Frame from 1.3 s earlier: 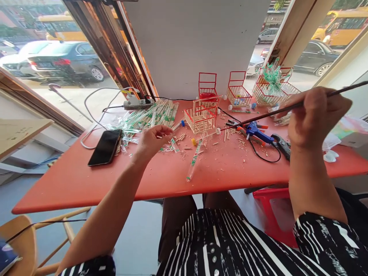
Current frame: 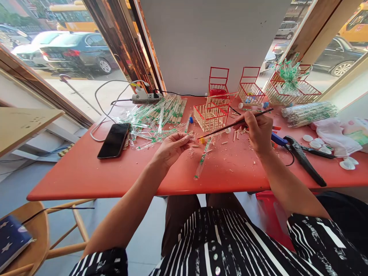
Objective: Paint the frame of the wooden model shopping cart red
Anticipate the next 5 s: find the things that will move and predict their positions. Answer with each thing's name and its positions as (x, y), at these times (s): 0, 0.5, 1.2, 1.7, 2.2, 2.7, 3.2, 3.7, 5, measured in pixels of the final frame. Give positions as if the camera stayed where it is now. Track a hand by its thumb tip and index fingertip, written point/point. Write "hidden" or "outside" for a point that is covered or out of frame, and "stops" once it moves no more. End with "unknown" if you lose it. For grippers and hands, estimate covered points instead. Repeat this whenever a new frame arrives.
long thin dark paintbrush: (236, 123) (233, 124) (232, 126) (241, 121) (282, 101) (274, 105) (273, 106) (278, 106) (318, 76)
clear green-printed chopstick wrapper: (202, 160) (202, 160) (202, 160) (202, 160) (202, 160) (202, 160) (206, 160) (206, 158) (175, 146)
left hand: (193, 136)/(188, 138) (193, 134)/(191, 139) (200, 143)/(191, 139) (198, 144)/(187, 140) (197, 147)/(194, 147) (204, 154)/(205, 154) (207, 161)/(207, 153) (205, 161)/(204, 146) (160, 142)/(167, 138)
right hand: (245, 111)/(236, 123) (241, 112)/(233, 125) (238, 115)/(230, 127) (254, 104)/(242, 121) (311, 87)/(287, 102) (300, 91)/(278, 105) (297, 92)/(276, 105) (305, 88)/(279, 106) (355, 68)/(319, 76)

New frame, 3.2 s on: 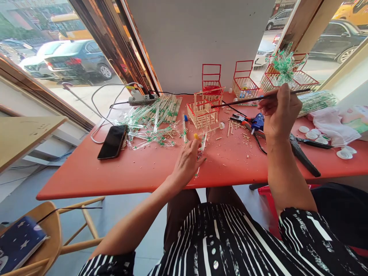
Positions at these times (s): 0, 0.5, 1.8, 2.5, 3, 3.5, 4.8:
long thin dark paintbrush: (260, 98) (265, 97) (307, 64) (225, 77) (230, 76) (230, 74) (280, 91)
clear green-printed chopstick wrapper: (200, 156) (200, 154) (170, 144) (175, 146) stops
left hand: (202, 157)/(201, 149) (200, 157)/(198, 142) (156, 141)/(164, 137) (171, 121)/(177, 120) (169, 121)/(177, 121) (169, 121)/(177, 121) (171, 124)/(178, 125)
right hand: (282, 82)/(264, 96) (289, 77)/(267, 97) (342, 52)/(308, 63) (225, 64)/(224, 75) (230, 65)/(230, 75) (231, 67)/(228, 75) (301, 75)/(277, 91)

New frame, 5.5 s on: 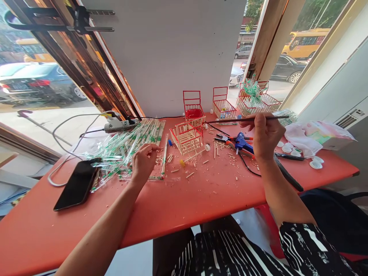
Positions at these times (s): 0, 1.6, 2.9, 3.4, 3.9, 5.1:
long thin dark paintbrush: (246, 120) (228, 125) hidden hidden hidden (243, 144)
right hand: (259, 112)/(247, 120) (246, 113)/(241, 123) unknown

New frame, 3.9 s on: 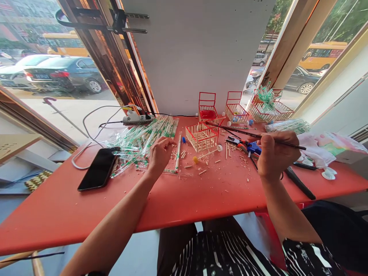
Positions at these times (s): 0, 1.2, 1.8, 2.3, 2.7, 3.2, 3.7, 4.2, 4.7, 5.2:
long thin dark paintbrush: hidden (264, 146) (253, 147) (251, 148) (253, 149) (257, 147) (245, 149) (259, 145) (265, 143) (267, 143)

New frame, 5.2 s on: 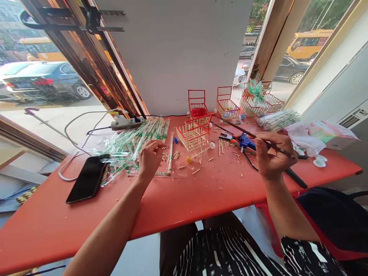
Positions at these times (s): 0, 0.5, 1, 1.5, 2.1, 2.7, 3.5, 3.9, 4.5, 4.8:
long thin dark paintbrush: (255, 136) (254, 139) (225, 145) (226, 146) (228, 147) (229, 144) (232, 142) (231, 142) (235, 141) (225, 145)
right hand: (254, 140)/(256, 137) (254, 142)/(255, 140) (226, 148)/(227, 147) (226, 148)/(227, 147) (227, 149)/(229, 147) (227, 144)/(230, 145) (229, 143)/(233, 143) (229, 142)/(229, 140) (231, 142)/(233, 141) (222, 144)/(223, 145)

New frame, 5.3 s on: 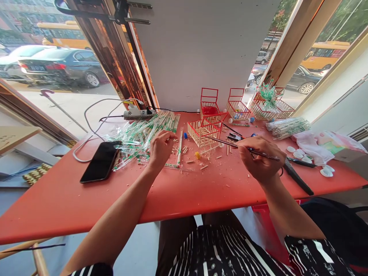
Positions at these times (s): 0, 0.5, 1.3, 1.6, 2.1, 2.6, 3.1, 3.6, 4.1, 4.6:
long thin dark paintbrush: (240, 147) (239, 140) (235, 146) (235, 145) (240, 144) (245, 143) (244, 143) (242, 148) stops
right hand: (239, 145)/(239, 149) (237, 140)/(237, 141) (234, 144)/(234, 147) (235, 144)/(235, 146) (239, 143)/(239, 145) (245, 143)/(245, 143) (243, 145)/(244, 145) (240, 148)/(241, 150) stops

